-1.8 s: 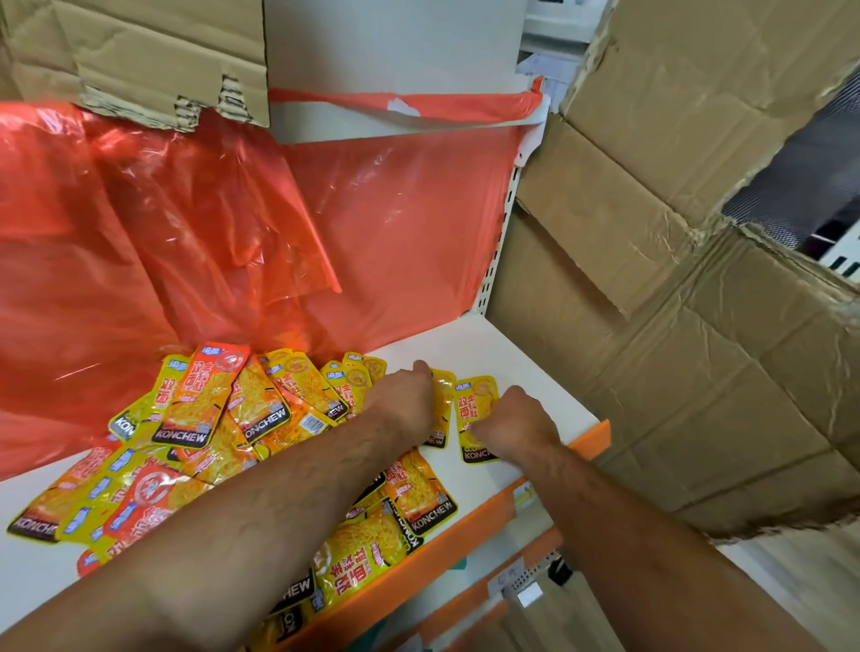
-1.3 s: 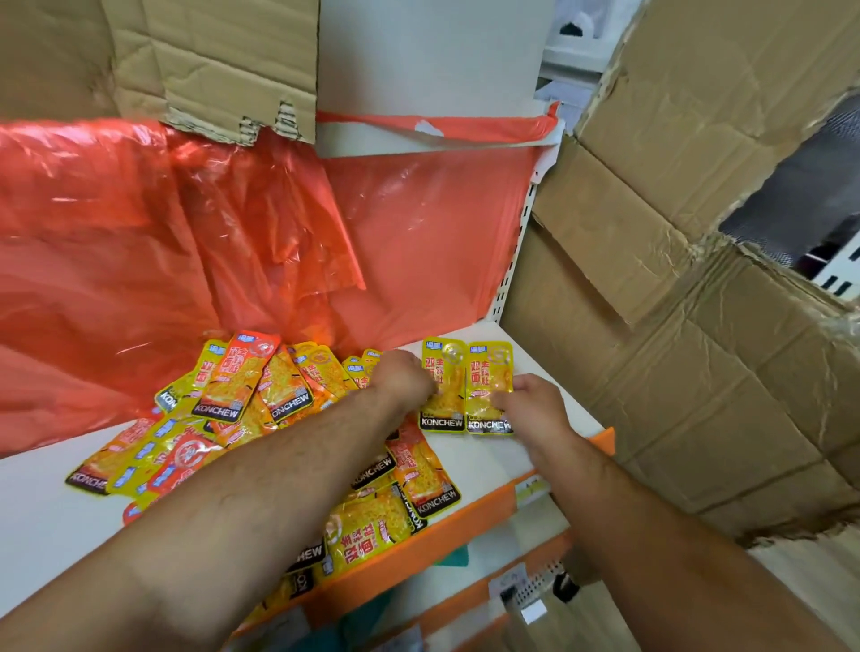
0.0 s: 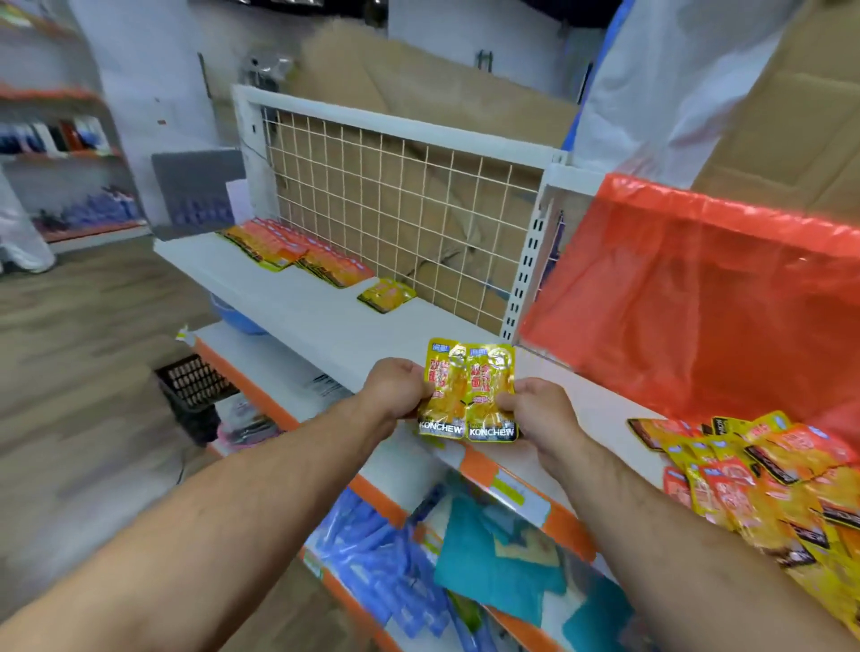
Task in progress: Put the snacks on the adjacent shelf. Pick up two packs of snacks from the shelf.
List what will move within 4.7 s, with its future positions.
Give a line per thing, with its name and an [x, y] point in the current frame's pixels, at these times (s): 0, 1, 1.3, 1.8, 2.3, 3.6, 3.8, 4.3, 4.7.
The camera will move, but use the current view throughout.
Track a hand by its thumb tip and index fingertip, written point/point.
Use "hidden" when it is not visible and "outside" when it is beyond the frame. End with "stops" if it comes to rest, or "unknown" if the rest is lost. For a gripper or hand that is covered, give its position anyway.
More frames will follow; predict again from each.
yellow snack pack: [445, 390] [371, 308] [385, 310] [401, 310] [403, 309] [395, 298] stops
yellow snack pack: [490, 393] [408, 317] [419, 313] [433, 311] [431, 318] [414, 317] [410, 317] [411, 304] [411, 304]
left hand: [426, 390]/[427, 385] [364, 302]/[357, 297] [376, 299]/[371, 295] [388, 293]/[386, 292] [385, 291]/[388, 289] [385, 277]/[394, 262] [385, 280]/[398, 265] [404, 303]/[423, 290] [449, 348]/[475, 333]
right hand: [491, 403]/[493, 402] [401, 308]/[406, 313] [413, 306]/[412, 303] [421, 303]/[419, 298] [418, 307]/[418, 302] [406, 304]/[415, 303] [403, 298]/[413, 302] [401, 311]/[432, 299] [448, 364]/[493, 352]

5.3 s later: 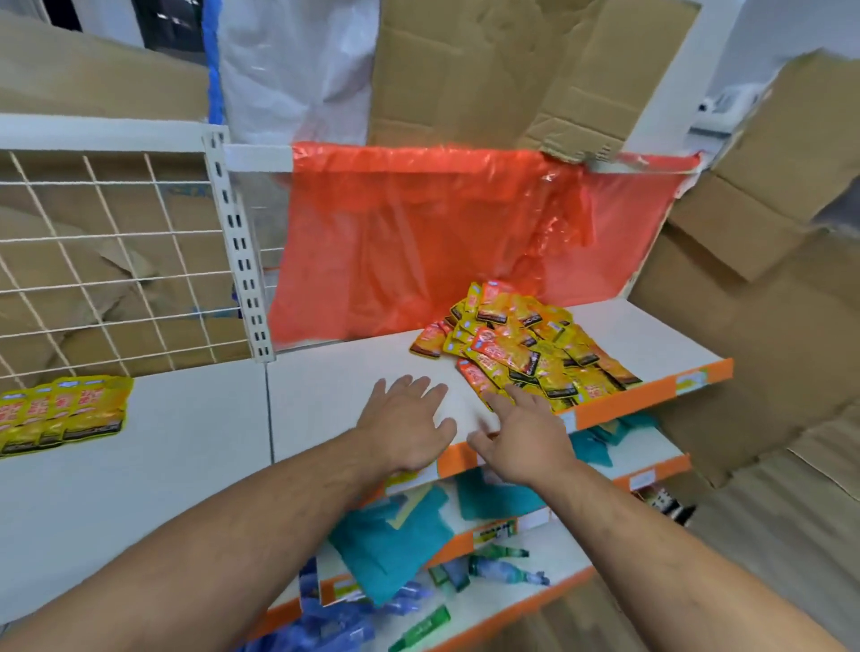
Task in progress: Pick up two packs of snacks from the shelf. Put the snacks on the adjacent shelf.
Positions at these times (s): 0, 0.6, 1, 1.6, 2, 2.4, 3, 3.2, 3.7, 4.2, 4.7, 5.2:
red snack pack: [494, 301] [494, 301] [494, 301] [495, 306] [491, 309] [427, 336] [290, 400] [171, 448] outside outside outside outside
red snack pack: hidden hidden [508, 346] [538, 330] [536, 308] [469, 327] [337, 381] [232, 423] outside outside outside outside
left hand: [450, 415]/[442, 379] [503, 340]/[499, 320] [500, 317]/[497, 302] [501, 318]/[484, 303] [493, 317]/[491, 312] [428, 348]/[429, 340] [291, 422]/[285, 418] [154, 484]/[142, 483] outside outside outside outside
right hand: [467, 430]/[484, 386] [510, 358]/[526, 334] [505, 357]/[514, 336] [535, 329]/[551, 327] [540, 315]/[559, 313] [470, 332]/[491, 324] [344, 383]/[354, 382] [235, 428]/[248, 427] outside/[8, 499] outside outside outside

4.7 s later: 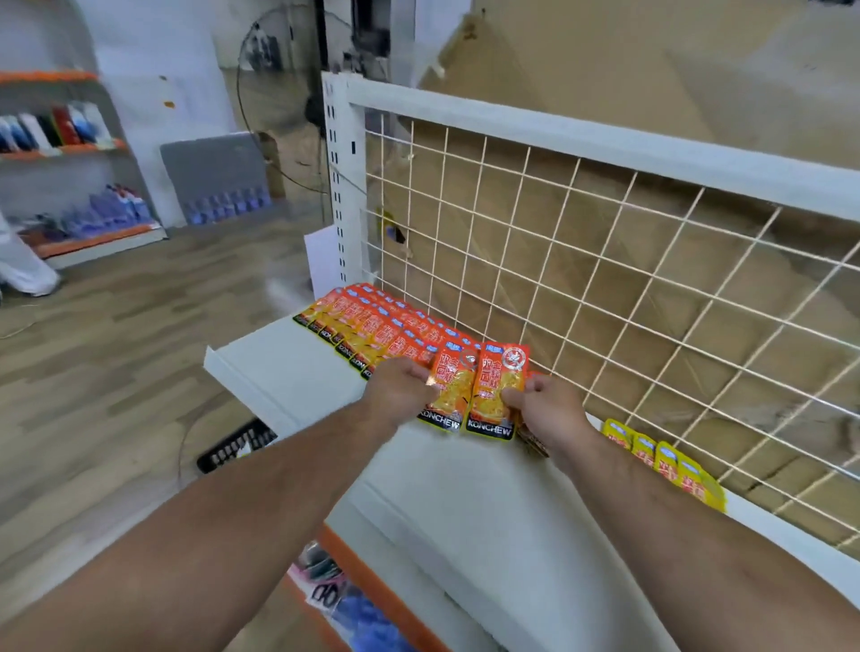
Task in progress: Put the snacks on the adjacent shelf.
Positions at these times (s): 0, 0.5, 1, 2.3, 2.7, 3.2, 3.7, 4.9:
red snack pack: [450, 384] [462, 362] [503, 357] [496, 379] [454, 393] [447, 395] [454, 394] [464, 391]
red snack pack: [496, 390] [508, 391] [559, 422] [546, 411] stops
left hand: [438, 390]/[428, 381] [452, 364]/[451, 356] [494, 359]/[493, 354] [485, 387]/[484, 376] [445, 399]/[445, 390] [389, 367]/[397, 362] [425, 374]/[408, 355] [411, 365]/[407, 365]
right hand: [497, 393]/[524, 397] [511, 402]/[511, 402] [565, 429]/[569, 437] [522, 387]/[517, 413] [462, 406]/[465, 414] [460, 411]/[464, 418] [465, 409]/[471, 417] [475, 405]/[485, 412]

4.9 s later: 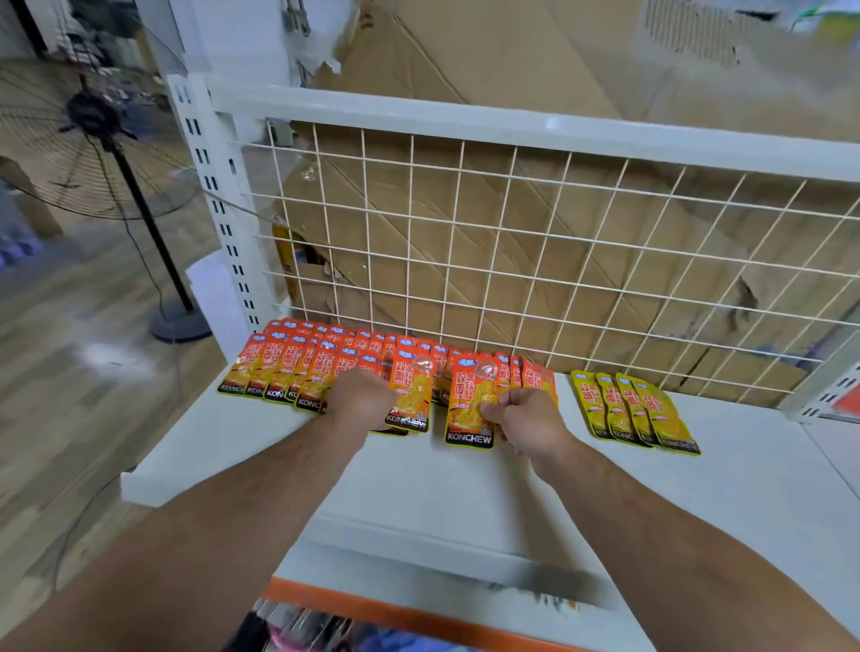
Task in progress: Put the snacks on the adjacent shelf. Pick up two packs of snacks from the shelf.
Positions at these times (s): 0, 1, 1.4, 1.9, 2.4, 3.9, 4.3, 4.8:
red snack pack: [472, 399] [450, 404] [425, 407] stops
left hand: [395, 393]/[391, 396] [381, 360]/[368, 341] [371, 364]/[369, 325] [377, 370]/[373, 329] [416, 388]/[417, 347] outside outside outside
right hand: [483, 408]/[502, 411] [457, 410]/[475, 413] [432, 411]/[442, 421] [438, 403]/[438, 417] [445, 410]/[464, 402] outside outside outside

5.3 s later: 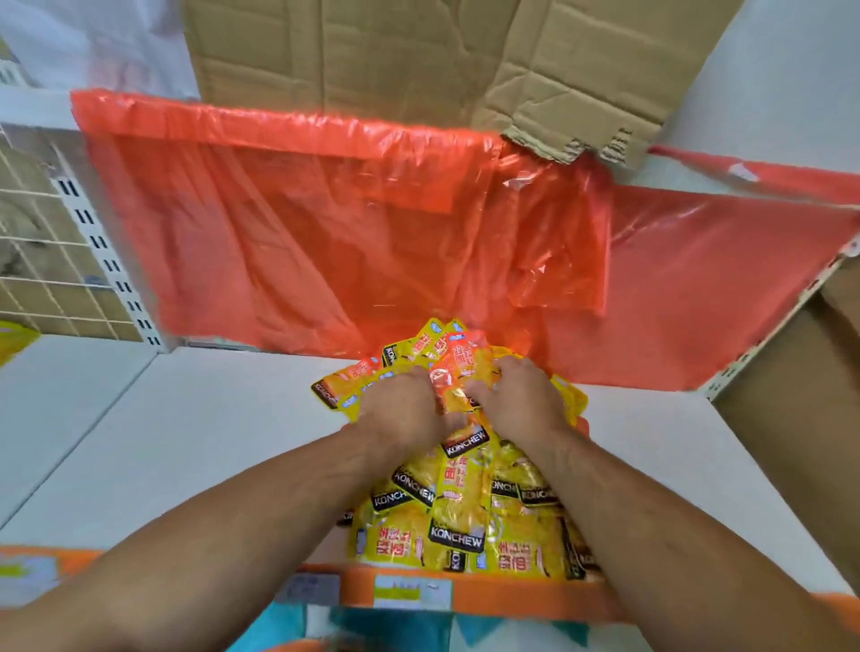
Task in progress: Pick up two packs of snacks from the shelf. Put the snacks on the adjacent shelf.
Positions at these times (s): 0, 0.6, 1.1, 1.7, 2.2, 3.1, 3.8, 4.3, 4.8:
red snack pack: [450, 397] [435, 397] [391, 392] [82, 437] outside outside outside outside outside
red snack pack: [468, 358] [477, 360] [433, 368] [153, 414] outside outside outside outside outside
left hand: [467, 413]/[419, 383] [430, 407]/[417, 403] [386, 403]/[375, 400] [79, 451]/[63, 450] outside outside outside outside outside
right hand: [465, 381]/[495, 374] [497, 381]/[501, 362] [448, 387]/[468, 388] [167, 427]/[172, 432] outside outside outside outside outside

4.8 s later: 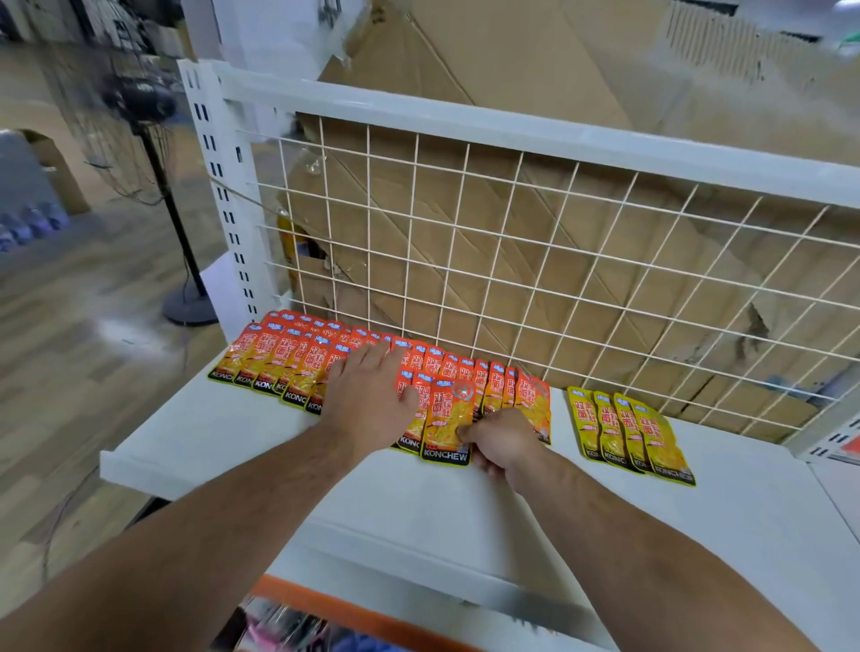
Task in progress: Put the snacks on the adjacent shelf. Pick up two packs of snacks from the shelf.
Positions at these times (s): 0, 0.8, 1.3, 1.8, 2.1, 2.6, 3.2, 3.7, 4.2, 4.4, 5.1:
red snack pack: [449, 421] [445, 423] [430, 419] stops
left hand: [413, 379]/[400, 340] [432, 402]/[426, 357] [564, 454]/[561, 406] outside/[850, 519] outside outside outside outside outside outside outside
right hand: [460, 435]/[470, 448] [466, 417]/[476, 429] [576, 476]/[592, 424] outside outside outside outside outside outside outside outside

